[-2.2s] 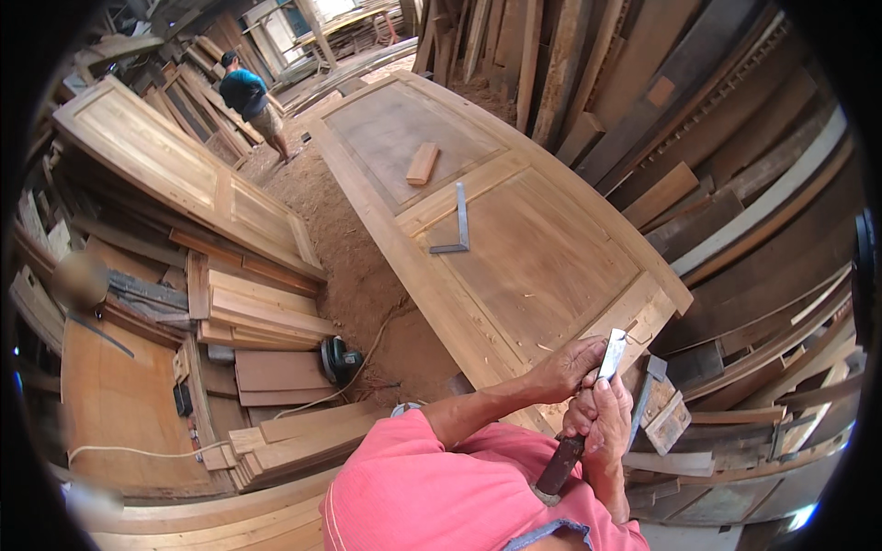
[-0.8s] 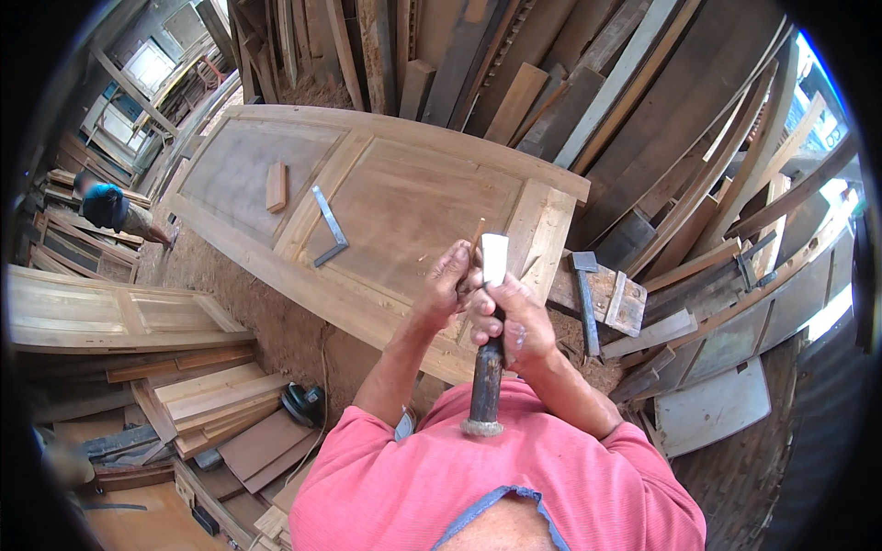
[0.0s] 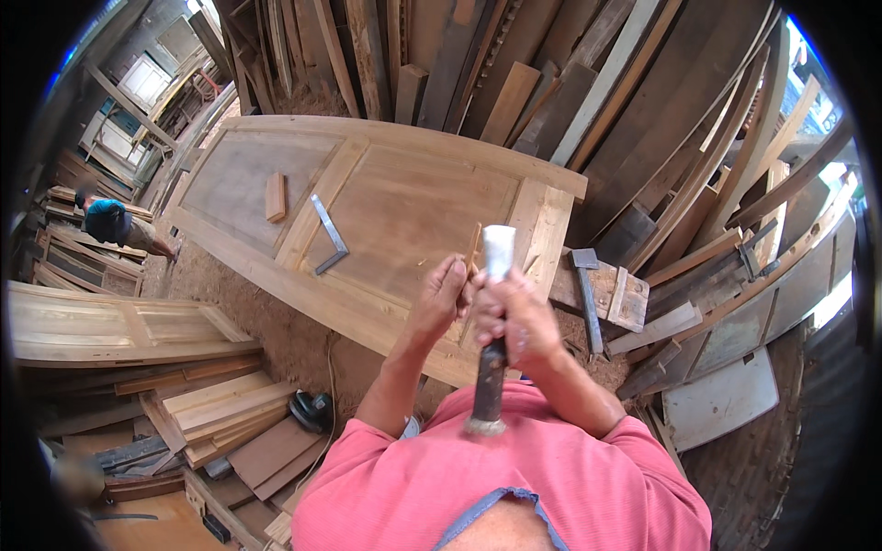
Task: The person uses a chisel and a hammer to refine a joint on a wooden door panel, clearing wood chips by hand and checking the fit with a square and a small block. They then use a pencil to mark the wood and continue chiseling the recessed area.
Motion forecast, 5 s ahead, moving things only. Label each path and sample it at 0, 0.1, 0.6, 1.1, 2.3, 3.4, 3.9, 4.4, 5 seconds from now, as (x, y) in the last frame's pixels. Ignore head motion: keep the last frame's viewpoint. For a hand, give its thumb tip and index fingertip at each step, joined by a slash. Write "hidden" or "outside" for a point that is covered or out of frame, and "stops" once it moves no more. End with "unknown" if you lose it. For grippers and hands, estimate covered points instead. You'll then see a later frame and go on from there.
wide chisel with dark wooden handle: (492, 332) (470, 347) (485, 331) (526, 342) (519, 286) (532, 362) (426, 348) (452, 365) (433, 377)
thin wooden stick: (473, 253) (472, 235) (453, 255) hidden (477, 294) (480, 313) (387, 262) (399, 302) (396, 271)
left hand: (458, 265)/(469, 283) (455, 253)/(464, 269) (438, 272)/(455, 274) (471, 322)/(471, 328) (461, 286)/(476, 312) (454, 312)/(465, 329) (377, 283)/(390, 290) (391, 324)/(403, 329) (384, 292)/(398, 288)
right hand: (495, 277)/(485, 280) (465, 294)/(454, 298) (483, 277)/(474, 283) (515, 294)/(508, 300) (507, 251)/(498, 249) (531, 286)/(520, 294) (401, 290)/(389, 293) (431, 311)/(423, 317) (407, 330)/(399, 334)

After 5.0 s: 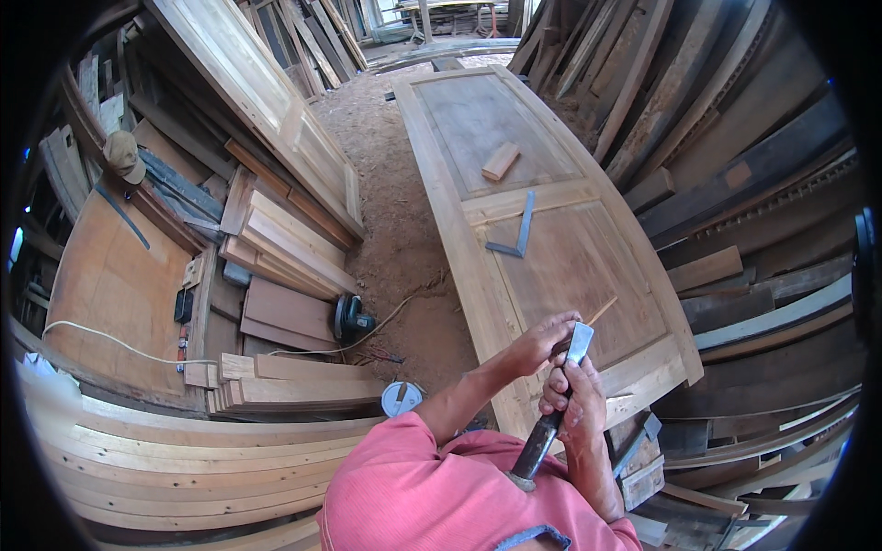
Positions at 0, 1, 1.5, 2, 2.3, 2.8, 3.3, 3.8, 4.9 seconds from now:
wide chisel with dark wooden handle: (554, 408) (558, 419) (600, 433) (561, 415) (590, 422) (563, 407) (613, 410) (603, 396) (574, 411)
thin wooden stick: (595, 317) (604, 331) (608, 328) (610, 325) (613, 321) (618, 314) (581, 375) (610, 338) (620, 329)
left hand: (573, 320)/(583, 327) (584, 336)/(588, 354) (537, 374)/(532, 390) (585, 330)/(590, 342) (580, 364)/(582, 374) (594, 315)/(596, 331) (563, 369)/(559, 392) (594, 338)/(595, 359) (596, 336)/(602, 350)
right hand: (573, 362)/(565, 359) (579, 375)/(568, 376) (636, 394)/(626, 395) (581, 369)/(570, 369) (620, 386)/(610, 385) (584, 362)/(575, 359) (629, 374)/(622, 369) (631, 357)/(622, 351) (595, 367)/(581, 370)

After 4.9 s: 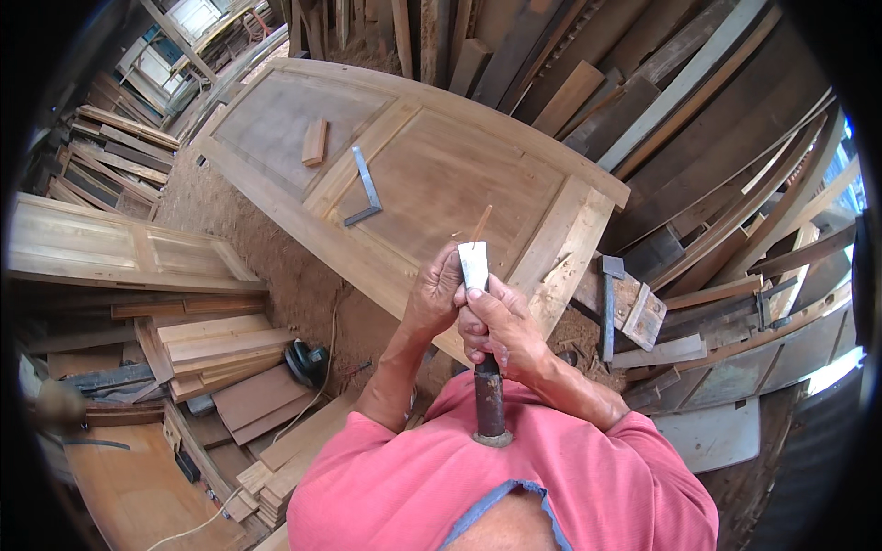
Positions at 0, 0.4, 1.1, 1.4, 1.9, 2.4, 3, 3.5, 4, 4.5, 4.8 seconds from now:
wide chisel with dark wooden handle: (482, 344) (561, 335) (544, 337) (530, 306) (531, 297) (490, 343) (551, 294) (495, 330) (506, 333) (532, 330) (500, 327)
thin wooden stick: (480, 229) (487, 263) (497, 320) (485, 287) (492, 254) (504, 228) (508, 282) (493, 212) (481, 241) (472, 230) (468, 224)
left hand: (457, 254)/(478, 259) (466, 332)/(465, 348) (478, 321)/(476, 328) (479, 293)/(481, 297) (476, 268)/(488, 285) (472, 248)/(483, 268) (491, 286)/(499, 299) (473, 234)/(481, 252) (459, 255)/(466, 272) (479, 291)/(476, 303) (446, 239)/(459, 258)
right hand: (471, 289)/(461, 300) (575, 280)/(562, 283) (551, 275)/(539, 280) (513, 263)/(513, 268) (540, 240)/(529, 230) (493, 277)/(479, 286) (537, 253)/(538, 253) (504, 262)/(488, 258) (509, 277)/(498, 278) (530, 272)/(520, 277) (497, 266)/(488, 269)

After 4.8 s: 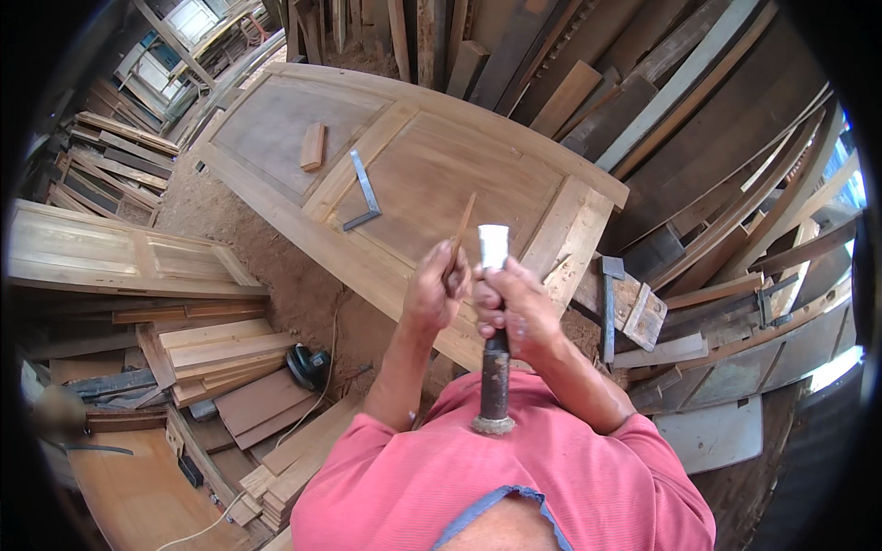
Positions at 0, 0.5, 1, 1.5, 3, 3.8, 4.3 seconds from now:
wide chisel with dark wooden handle: (495, 331) (510, 335) (485, 331) (543, 290) (483, 335) (505, 341) (546, 303)
thin wooden stick: (460, 229) (476, 221) (492, 212) (498, 276) (491, 222) (490, 262) (490, 286)
left hand: (439, 244)/(452, 263) (465, 258)/(482, 282) (463, 238)/(469, 254) (482, 293)/(483, 297) (464, 245)/(472, 258) (482, 273)/(480, 273) (476, 287)/(486, 304)
right hand: (489, 271)/(481, 274) (509, 279)/(499, 286) (481, 272)/(472, 276) (527, 250)/(526, 259) (480, 271)/(469, 277) (498, 280)/(487, 290) (535, 258)/(535, 263)

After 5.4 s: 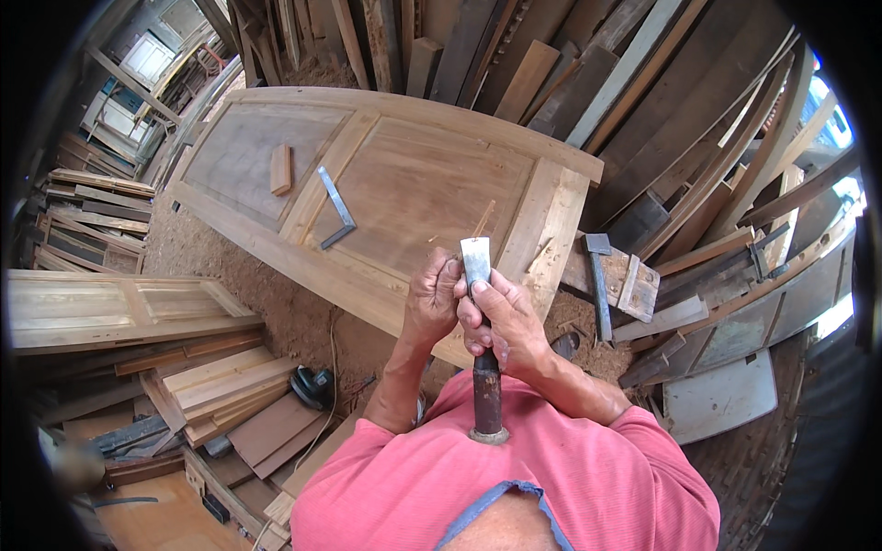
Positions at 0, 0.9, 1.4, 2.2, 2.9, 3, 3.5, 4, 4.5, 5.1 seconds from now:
wide chisel with dark wooden handle: (484, 342) (553, 295) (505, 330) (505, 341) (567, 369) (570, 372) (572, 431) (582, 392) (562, 418) (567, 397)
thin wooden stick: (482, 223) (504, 295) (496, 228) (487, 263) (546, 331) (552, 335) (569, 402) hidden hidden hidden
left hand: (455, 260)/(464, 274) (497, 290)/(501, 298) (480, 240)/(485, 255) (470, 269)/(474, 283) (527, 327)/(526, 331) (533, 340)/(531, 346) (502, 360)/(499, 341) (496, 372)/(492, 351) (493, 376)/(491, 356) (480, 379)/(482, 362)
right hand: (481, 277)/(463, 286) (534, 254)/(534, 262) (518, 262)/(502, 259) (515, 274)/(503, 277) (578, 325)/(571, 326) (582, 330)/(576, 335) (592, 404)/(588, 409) (597, 367)/(590, 374) (560, 406)/(555, 411) (563, 385)/(574, 381)

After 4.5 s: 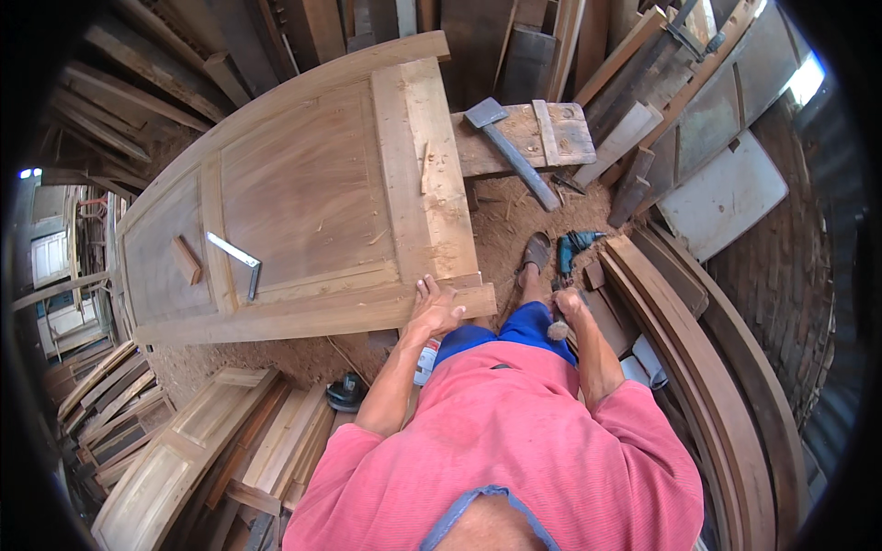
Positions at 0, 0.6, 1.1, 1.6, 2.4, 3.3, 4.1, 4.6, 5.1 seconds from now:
wide chisel with dark wooden handle: (562, 306) (552, 288) (477, 209) (467, 176) (521, 239) (387, 288) (521, 340) (511, 330) hidden
metal try square: (243, 258) (243, 258) (243, 258) (243, 258) (239, 254) (334, 247) (541, 306) (531, 293) (572, 293)
left hand: (462, 311)/(451, 290) (452, 320)/(446, 301) (453, 321)/(448, 304) (460, 316)/(455, 303) (278, 274)/(259, 267) (375, 297)/(367, 275) (442, 294)/(451, 238) (434, 295)/(440, 238) (427, 298)/(432, 239)
right hand: (555, 295)/(552, 302) (539, 278)/(550, 266) (464, 210)/(478, 210) (458, 195)/(471, 189) (510, 234)/(515, 238) (376, 271)/(385, 268) (508, 336)/(519, 340) (510, 329)/(515, 327) (549, 317)/(548, 315)

